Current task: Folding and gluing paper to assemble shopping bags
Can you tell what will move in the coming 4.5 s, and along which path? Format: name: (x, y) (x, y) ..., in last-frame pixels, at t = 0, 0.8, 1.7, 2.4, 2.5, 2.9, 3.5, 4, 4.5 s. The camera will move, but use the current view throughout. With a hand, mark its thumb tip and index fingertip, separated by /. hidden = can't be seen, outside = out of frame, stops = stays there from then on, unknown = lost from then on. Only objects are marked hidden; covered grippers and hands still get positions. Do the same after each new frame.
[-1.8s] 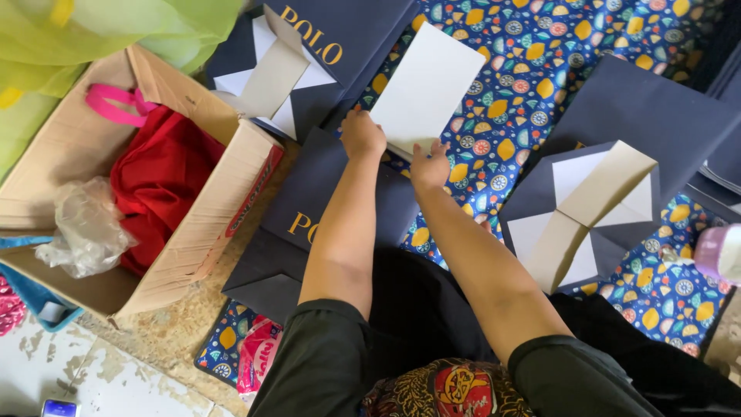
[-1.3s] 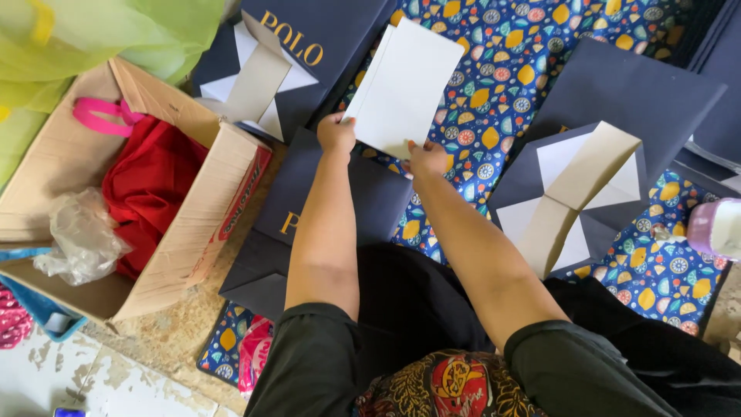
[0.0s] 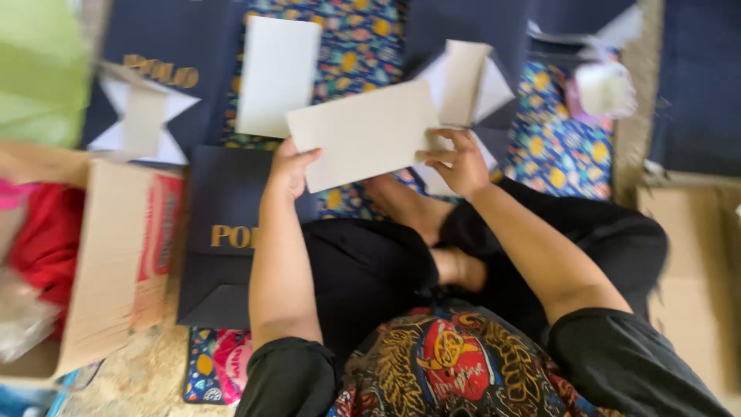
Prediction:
rectangular cardboard insert sheet: (365, 134) (423, 118) (433, 116) (432, 118) (430, 119) (433, 120) stops
left hand: (326, 150)/(314, 133) (395, 121)/(387, 112) (409, 120)/(401, 110) (410, 124)/(402, 115) stops
right hand: (425, 160)/(422, 154) (502, 137)/(517, 118) (493, 139)/(509, 119) (492, 140)/(509, 119) (491, 140)/(509, 119) (492, 141)/(509, 120) (491, 141)/(510, 119) (488, 143)/(510, 119) (492, 141)/(518, 112)

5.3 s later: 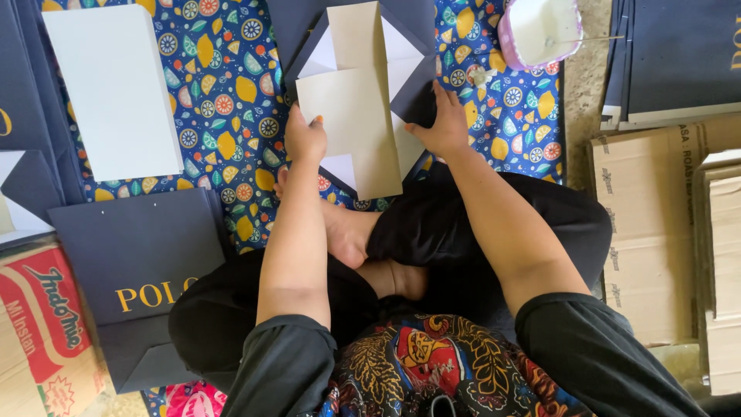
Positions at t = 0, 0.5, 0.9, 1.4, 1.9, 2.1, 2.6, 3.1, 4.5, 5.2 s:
thin glue applicator stick: (592, 39) (592, 39) (592, 39) (592, 39) (592, 39) (592, 39) (592, 39) (567, 44) (548, 49) (542, 30)
left hand: (319, 118)/(303, 102) (290, 104)/(308, 105) (340, 119)/(307, 94) (295, 118)/(290, 110) (304, 119)/(292, 115) (322, 122)/(299, 113) (313, 127)/(293, 111) (316, 132)/(294, 117) (317, 132)/(299, 120) (319, 133)/(301, 120)
right hand: (408, 126)/(437, 82) (361, 167)/(353, 106) (377, 152)/(350, 113) (373, 155)/(334, 128) (328, 163)/(312, 134) (336, 154)/(326, 136) (617, 55)/(622, 53) (591, 37)/(587, 29) (585, 43)/(573, 55) (576, 28)/(569, 33)

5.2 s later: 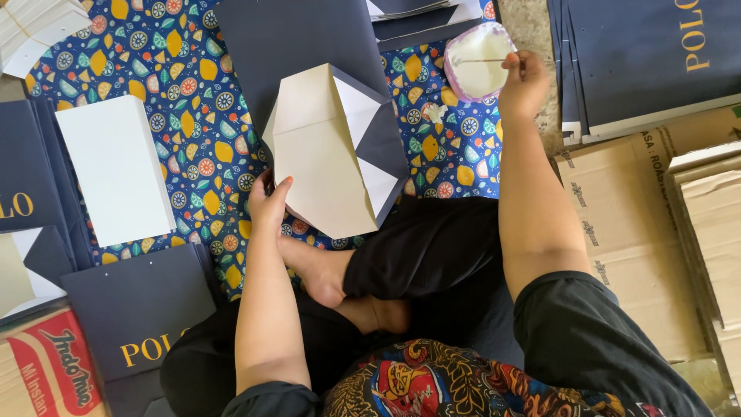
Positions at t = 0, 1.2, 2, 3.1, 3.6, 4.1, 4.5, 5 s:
navy paper bag with unglued bottom flaps: (315, 107) (312, 125) (300, 129) (304, 128) (311, 120) (312, 111) stops
thin glue applicator stick: (482, 61) (272, 159) (275, 170) (305, 194) (397, 111) (394, 110) (318, 138) (307, 137)
left hand: (287, 179)/(273, 169) (284, 168)/(275, 165) (279, 169)/(271, 166) (280, 168)/(272, 166) (279, 163)/(274, 146) (300, 149)/(280, 126) (309, 151)/(287, 127) (306, 150)/(285, 123)
right hand: (512, 55)/(506, 61) (291, 166)/(286, 167) (290, 174)/(288, 172) (315, 182)/(311, 183) (446, 103)/(439, 104) (443, 106)/(435, 108) (328, 142)/(329, 139) (320, 157)/(320, 159)

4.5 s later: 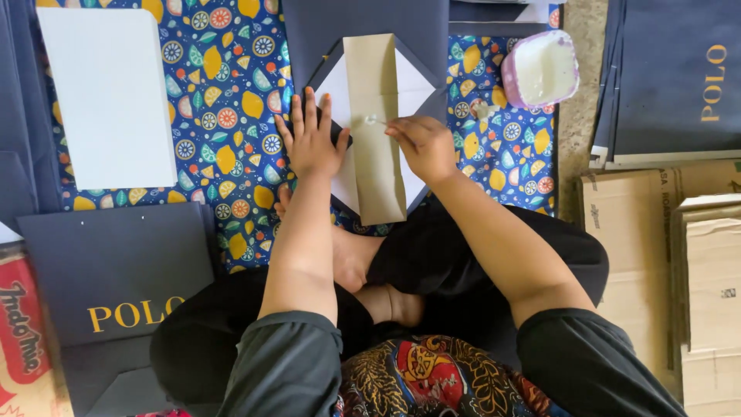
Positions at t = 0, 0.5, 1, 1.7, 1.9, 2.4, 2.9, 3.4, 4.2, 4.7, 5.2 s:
thin glue applicator stick: (381, 122) (367, 117) (367, 130) (379, 130) (380, 133) (380, 160) (380, 113) (387, 159) (387, 179) (577, 87) (551, 93)
left hand: (346, 130)/(326, 98) (345, 129)/(327, 94) (343, 129)/(326, 95) (345, 129)/(328, 95) (345, 129)/(328, 95) (345, 128)/(328, 93) (346, 128)/(328, 95) (346, 128)/(329, 93) (347, 129)/(330, 94) (344, 127)/(334, 105) (424, 188)/(395, 177)
right hand: (385, 127)/(386, 124) (370, 141)/(369, 143) (369, 155)/(371, 150) (399, 149)/(402, 154) (399, 153)/(403, 160) (399, 171)/(406, 177) (396, 124)/(402, 129) (411, 166)/(413, 170) (406, 189)/(413, 191) (596, 111)/(596, 109) (566, 95)/(563, 86)

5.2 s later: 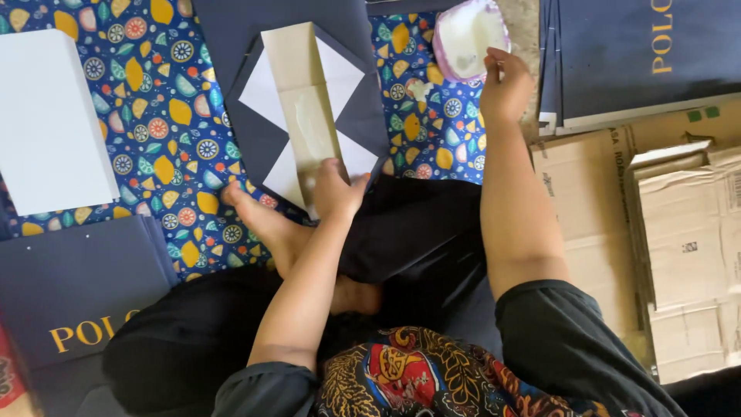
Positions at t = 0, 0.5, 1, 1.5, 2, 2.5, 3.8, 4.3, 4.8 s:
thin glue applicator stick: (479, 59) (490, 52) (487, 58) (476, 66) (453, 68) (450, 69) (466, 60) (456, 69) (463, 63)
purple glue tub: (471, 39) (471, 39) (471, 39) (471, 39) (464, 43) (458, 46) stops
left hand: (366, 172)/(338, 164) (364, 173)/(351, 172) (368, 176)/(349, 152) (366, 176)/(348, 152) (367, 175)/(350, 152) stops
right hand: (494, 59)/(491, 50) (523, 55)/(519, 52) (518, 64)/(505, 75) (507, 52)/(500, 67) (467, 54)/(468, 61) (472, 56)/(467, 60) (503, 55)/(493, 63) (486, 59)/(477, 82) (499, 62)/(485, 71)

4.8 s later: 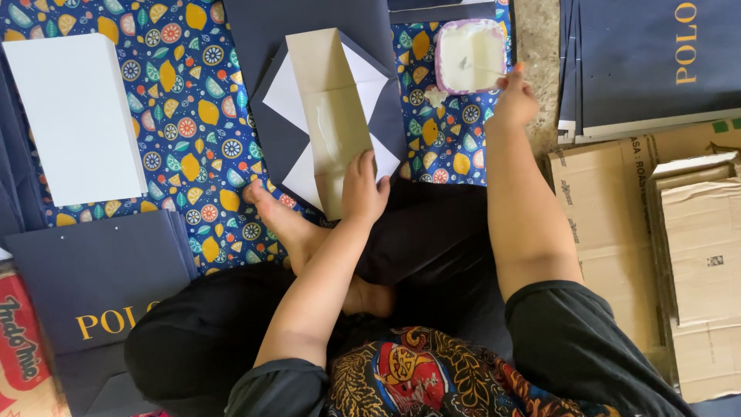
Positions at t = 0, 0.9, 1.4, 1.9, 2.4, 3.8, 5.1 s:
navy paper bag with unglued bottom flaps: (322, 83) (337, 87) (344, 85) (342, 84) (334, 82) (325, 71) (323, 66)
thin glue applicator stick: (482, 70) (372, 116) (381, 97) (388, 99) (395, 126) (497, 70) (499, 78)
left hand: (385, 176)/(372, 152) (407, 178)/(400, 153) (406, 174)/(413, 155) (407, 170)/(407, 141) (393, 164)/(397, 144) (327, 192)/(291, 154) (422, 144)/(422, 102)
right hand: (518, 68)/(503, 77) (375, 136)/(372, 134) (382, 105)/(380, 100) (404, 111)/(388, 115) (397, 130)/(395, 132) (511, 75)/(516, 67) (512, 75)/(511, 81)

